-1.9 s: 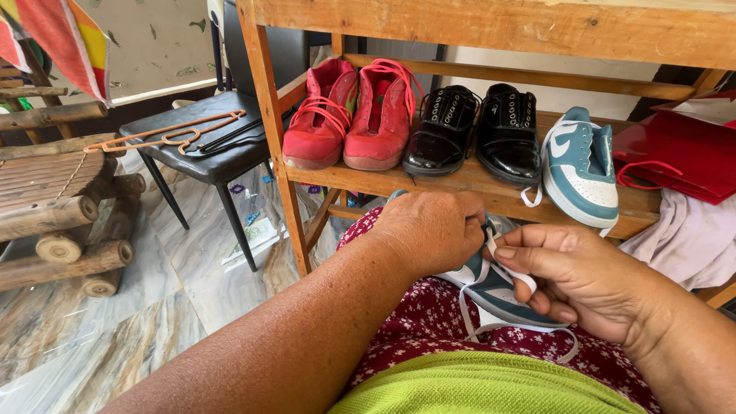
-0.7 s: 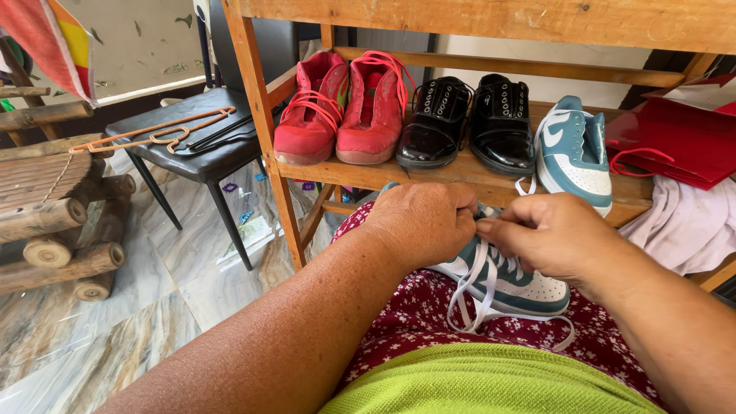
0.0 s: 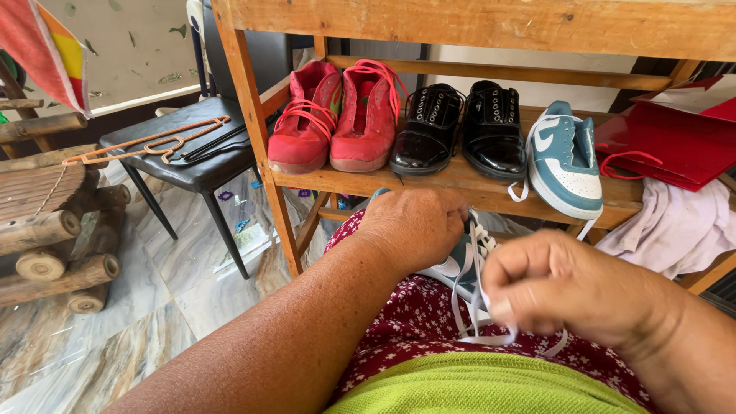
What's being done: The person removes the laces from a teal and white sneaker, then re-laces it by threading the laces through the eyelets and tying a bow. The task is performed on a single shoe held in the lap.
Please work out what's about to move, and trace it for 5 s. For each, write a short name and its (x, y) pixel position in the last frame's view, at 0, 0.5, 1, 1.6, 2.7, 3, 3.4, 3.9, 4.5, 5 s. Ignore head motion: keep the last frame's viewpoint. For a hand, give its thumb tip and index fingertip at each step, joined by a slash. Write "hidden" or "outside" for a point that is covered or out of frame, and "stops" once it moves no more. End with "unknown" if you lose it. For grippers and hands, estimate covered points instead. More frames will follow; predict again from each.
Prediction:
white shoelace: (478, 299) (496, 262) (481, 281) (478, 281) (484, 276) (492, 258) (488, 277) (495, 255) (490, 264) (501, 263)
left hand: (452, 214)/(461, 219) (454, 216)/(459, 221) (460, 219)/(462, 184) (447, 228)/(446, 207) (444, 252)/(450, 241) (444, 253)/(452, 242) (445, 251)/(453, 240) (443, 251)/(450, 239) (447, 249)/(452, 238) (443, 255)/(449, 247)
right hand: (499, 307)/(507, 316) (543, 224)/(540, 235) (482, 256)/(479, 236) (483, 244)/(470, 223) (485, 241)/(467, 228) (529, 200)/(524, 194) (493, 242)/(478, 223) (567, 195)/(562, 196) (501, 225)/(495, 221) (580, 242)/(575, 232)

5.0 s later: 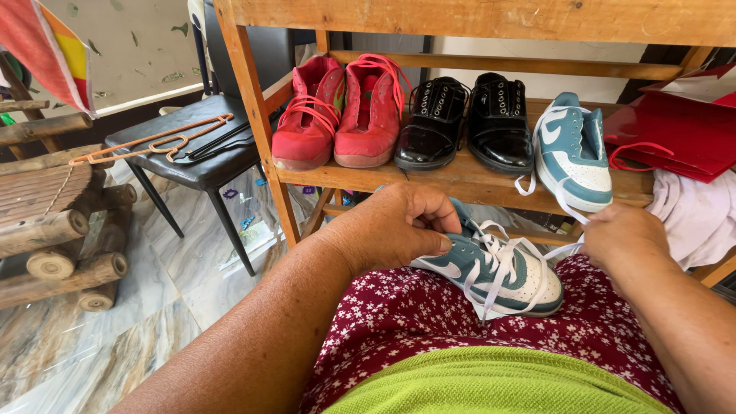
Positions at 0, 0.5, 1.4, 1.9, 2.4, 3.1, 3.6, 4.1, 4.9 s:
teal and white sneaker: (474, 258) (474, 259) (467, 258) (468, 259) (469, 260) (474, 259) (470, 239) (492, 229) (518, 242)
white shoelace: (506, 258) (490, 264) (485, 260) (481, 272) (489, 269) (497, 268) (502, 248) (517, 232) (543, 251)
left hand: (447, 250)/(453, 242) (461, 237)/(462, 220) (448, 247)/(461, 214) (453, 248)/(461, 222) (454, 256)/(467, 234) (447, 265)/(459, 249) (440, 220)/(417, 233) (473, 203)/(473, 167) (499, 203)/(499, 195)
right hand: (587, 235)/(582, 225) (486, 249)/(482, 222) (489, 251)/(490, 234) (483, 251)/(492, 250) (492, 255)/(496, 253) (501, 232)/(490, 232) (501, 207)/(498, 199) (514, 189)/(512, 181) (573, 211)/(569, 200)

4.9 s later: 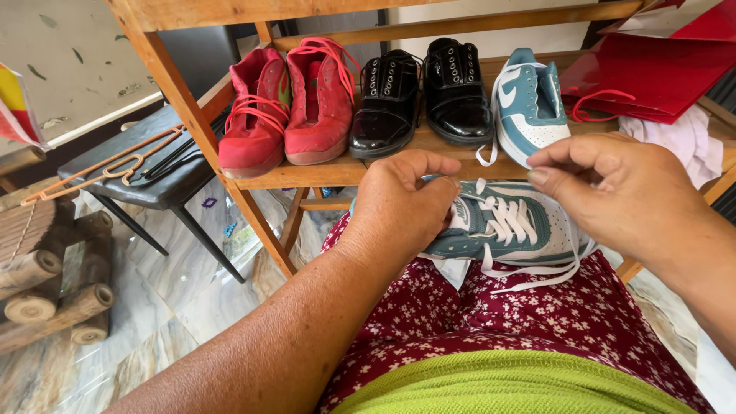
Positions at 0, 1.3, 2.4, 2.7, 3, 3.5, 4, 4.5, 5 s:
teal and white sneaker: (483, 223) (459, 224) stops
white shoelace: (513, 225) (483, 224) (482, 226) (480, 225) (477, 225) (478, 233) (486, 230) (481, 244) (482, 254)
left hand: (456, 185)/(458, 175) (452, 192)/(450, 181) (441, 196)/(438, 185) (440, 195)/(437, 183) (443, 195)/(440, 184) (442, 193)/(439, 181) (443, 197)/(440, 184) stops
right hand: (539, 179)/(535, 167) (498, 239)/(503, 236) (501, 239)/(502, 240) (496, 240)/(499, 240) (487, 244)/(491, 239) (499, 251)/(501, 252) (493, 257)/(506, 261) (486, 269)/(491, 281) (467, 249)/(486, 272)

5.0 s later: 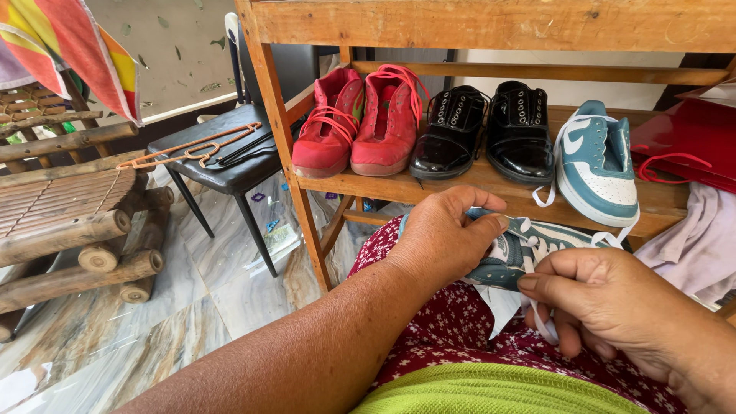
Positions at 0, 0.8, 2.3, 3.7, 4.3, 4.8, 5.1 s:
white shoelace: (536, 287) (536, 291) (544, 299) (541, 310) (538, 302) (540, 311) (539, 312)
right hand: (521, 280)/(537, 306) (579, 376)/(568, 358) (597, 366)/(599, 377) (531, 293)/(553, 304) (590, 381)/(611, 387) (533, 253)/(514, 240) (530, 260)/(512, 245)

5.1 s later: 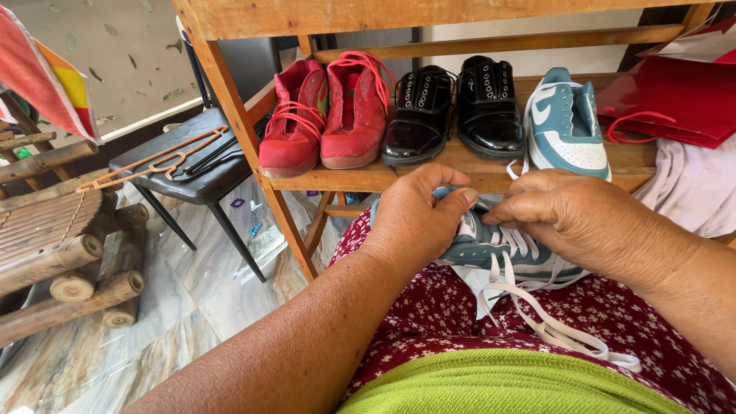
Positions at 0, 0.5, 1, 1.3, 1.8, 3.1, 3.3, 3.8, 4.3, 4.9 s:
white shoelace: (515, 285) (515, 261) (514, 257) (508, 261) (515, 243) (515, 254) (509, 263) (514, 240) (515, 242) (518, 237)
right hand: (503, 235)/(483, 221) (518, 210)/(510, 204) (516, 211)/(516, 207) (514, 220)/(497, 205) (534, 212)/(519, 190) (534, 235)/(539, 245) (511, 246)/(507, 251) (551, 218)/(553, 222) (554, 210)/(543, 222) (649, 142)/(629, 158)

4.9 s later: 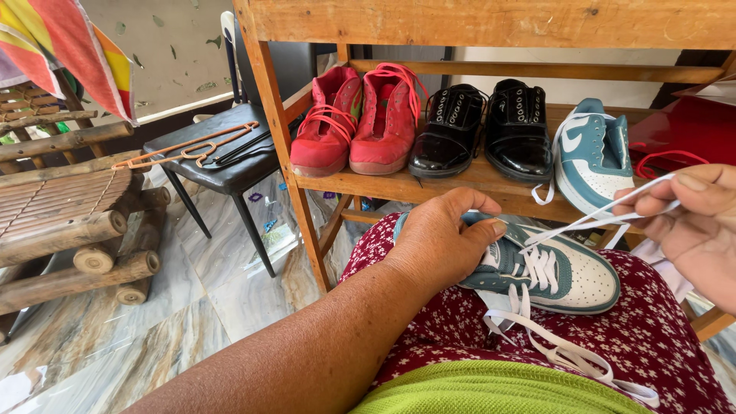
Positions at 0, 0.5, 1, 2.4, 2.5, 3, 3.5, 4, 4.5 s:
right hand: (684, 182)/(661, 196) (609, 231)/(592, 210) (597, 237)/(580, 244) (584, 234)/(575, 233) (579, 238)/(571, 238) (582, 223)/(572, 235) (580, 227)/(570, 237) (574, 230)/(567, 239) (601, 209)/(589, 218)

